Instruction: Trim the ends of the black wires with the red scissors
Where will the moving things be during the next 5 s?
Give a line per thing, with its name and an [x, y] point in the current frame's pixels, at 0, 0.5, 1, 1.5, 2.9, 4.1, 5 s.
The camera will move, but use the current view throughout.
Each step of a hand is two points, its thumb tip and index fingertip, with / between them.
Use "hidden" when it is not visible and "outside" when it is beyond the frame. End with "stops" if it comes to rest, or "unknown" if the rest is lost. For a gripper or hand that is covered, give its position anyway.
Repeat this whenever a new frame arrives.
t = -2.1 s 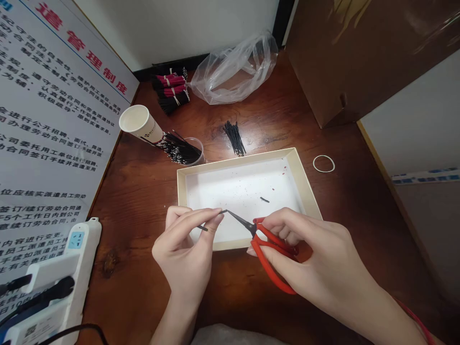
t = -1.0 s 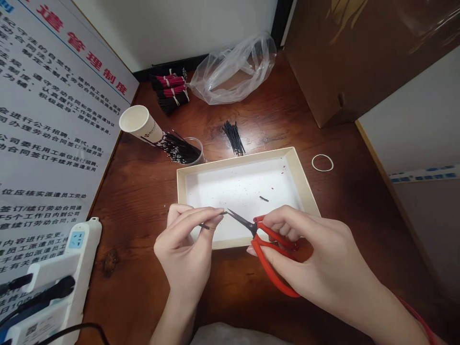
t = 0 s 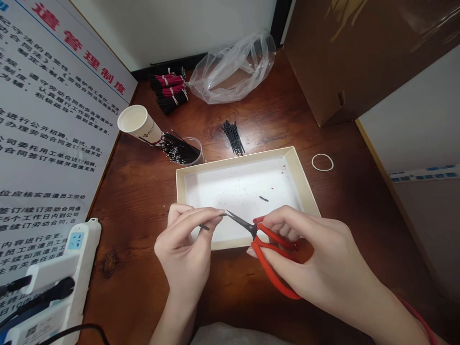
red scissors: [261, 237] [261, 237] [262, 238] [262, 238] [260, 237] [266, 213] [257, 212]
black wire: [208, 221] [208, 222] [209, 223] [208, 223] [207, 225] [227, 264] [216, 273]
left hand: [215, 215]/[226, 212] [217, 214]/[226, 212] [215, 215]/[227, 213] [215, 215]/[227, 213] [219, 214]/[222, 209] [234, 237]/[235, 242] [231, 244]/[231, 246]
right hand: [260, 241]/[265, 242] [260, 239]/[266, 241] [262, 241]/[266, 241] [263, 239]/[266, 243] [258, 240]/[266, 244] [221, 235]/[250, 212] [208, 248]/[240, 218]

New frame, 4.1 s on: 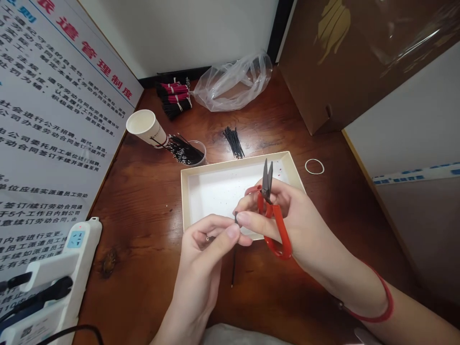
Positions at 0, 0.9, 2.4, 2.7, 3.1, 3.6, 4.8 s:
red scissors: [267, 204] [261, 201] [240, 213] [252, 170] [244, 127] [244, 130] [182, 147]
black wire: [234, 248] [226, 255] [230, 242] [225, 204] [242, 142] hidden hidden
left hand: [241, 225]/[240, 230] [238, 231]/[238, 233] [204, 213]/[244, 235] [220, 212]/[242, 206] [231, 213]/[243, 217] [235, 216]/[247, 224] [231, 215]/[243, 223]
right hand: [229, 223]/[253, 205] [221, 230]/[245, 209] [214, 228]/[240, 208] [213, 186]/[247, 163] [235, 122]/[241, 124] [234, 126]/[239, 127] [184, 151]/[186, 141]

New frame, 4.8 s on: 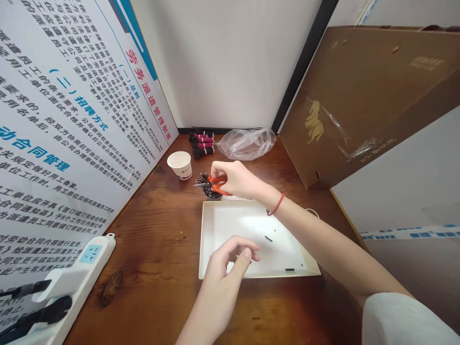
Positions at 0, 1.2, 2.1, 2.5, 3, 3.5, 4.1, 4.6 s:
red scissors: [213, 185] [281, 245] [279, 225] [282, 225] [287, 232] [283, 239] [278, 238] [275, 239]
black wire: hidden [240, 243] [256, 210] [252, 214] [255, 222] [252, 215] stops
black wire: hidden [239, 239] [249, 207] [257, 233] [241, 218] [245, 216] stops
left hand: [250, 245]/[259, 254] [254, 234]/[252, 237] [256, 211]/[252, 218] [260, 221]/[250, 221] [258, 224]/[261, 228] [257, 217]/[261, 216] stops
right hand: [214, 188]/[217, 182] [259, 240]/[274, 238] [259, 223]/[279, 220] [261, 228]/[282, 225] [264, 233]/[282, 230] [280, 241]/[281, 237] [273, 240]/[276, 240] [270, 240]/[273, 243]

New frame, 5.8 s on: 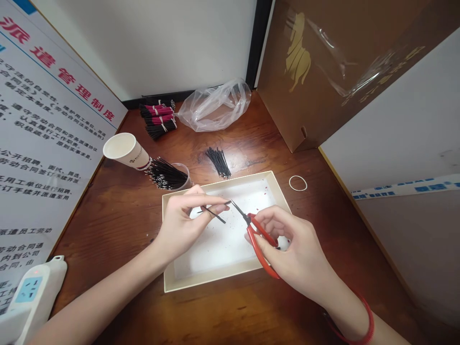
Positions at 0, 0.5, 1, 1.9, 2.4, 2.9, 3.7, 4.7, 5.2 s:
left hand: [224, 205]/[232, 201] [222, 204]/[233, 202] [223, 204]/[232, 202] [223, 205]/[232, 202] [222, 204]/[233, 204] [223, 204]/[234, 205] [222, 204]/[235, 207] stops

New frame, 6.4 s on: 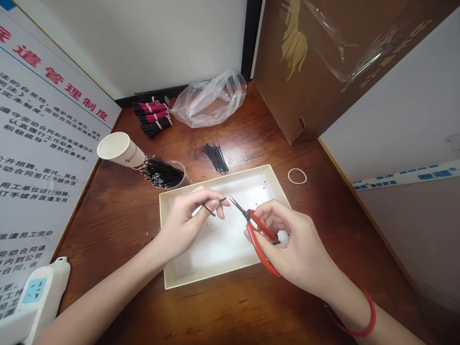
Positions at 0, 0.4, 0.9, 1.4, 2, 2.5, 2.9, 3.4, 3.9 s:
red scissors: [252, 223] [250, 224] [253, 223] [250, 224] [254, 220] [249, 202] [249, 201] [253, 222] [253, 223]
right hand: [250, 227]/[256, 230] [249, 226]/[253, 229] [249, 226]/[255, 228] [251, 227]/[254, 228] [250, 225]/[257, 226] [221, 204]/[252, 194] [232, 217]/[250, 201] [248, 226]/[255, 225] [248, 225]/[254, 225]

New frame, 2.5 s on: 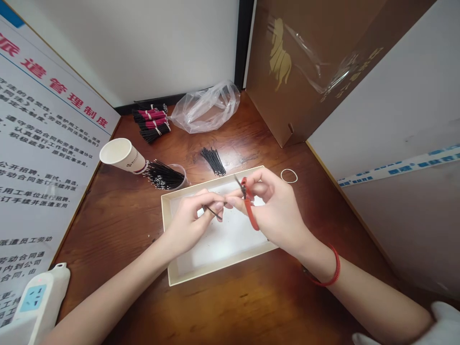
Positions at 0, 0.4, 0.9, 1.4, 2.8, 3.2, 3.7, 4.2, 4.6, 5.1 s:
red scissors: [247, 197] [246, 198] [251, 217] [251, 218] [218, 141] [220, 141] [236, 187] [258, 203] [252, 213] [248, 213]
black wire: [223, 203] [221, 203] [221, 201] [221, 202] [218, 156] hidden hidden hidden hidden hidden
black wire: [212, 212] [208, 213] [210, 211] [211, 211] [205, 187] [202, 186] [212, 201] stops
left hand: [222, 202]/[228, 214] [225, 199]/[228, 212] [219, 199]/[227, 207] [218, 198]/[228, 208] [211, 185]/[216, 193] [212, 185]/[214, 191] [216, 190]/[223, 195] [219, 199]/[223, 202] stops
right hand: [222, 200]/[249, 191] [232, 212]/[248, 198] [246, 222]/[253, 220] [246, 221]/[252, 220] [212, 138]/[218, 138] [210, 152]/[221, 146] [212, 203]/[235, 184] [245, 212]/[253, 200] [249, 217]/[254, 213] [245, 218]/[249, 217]

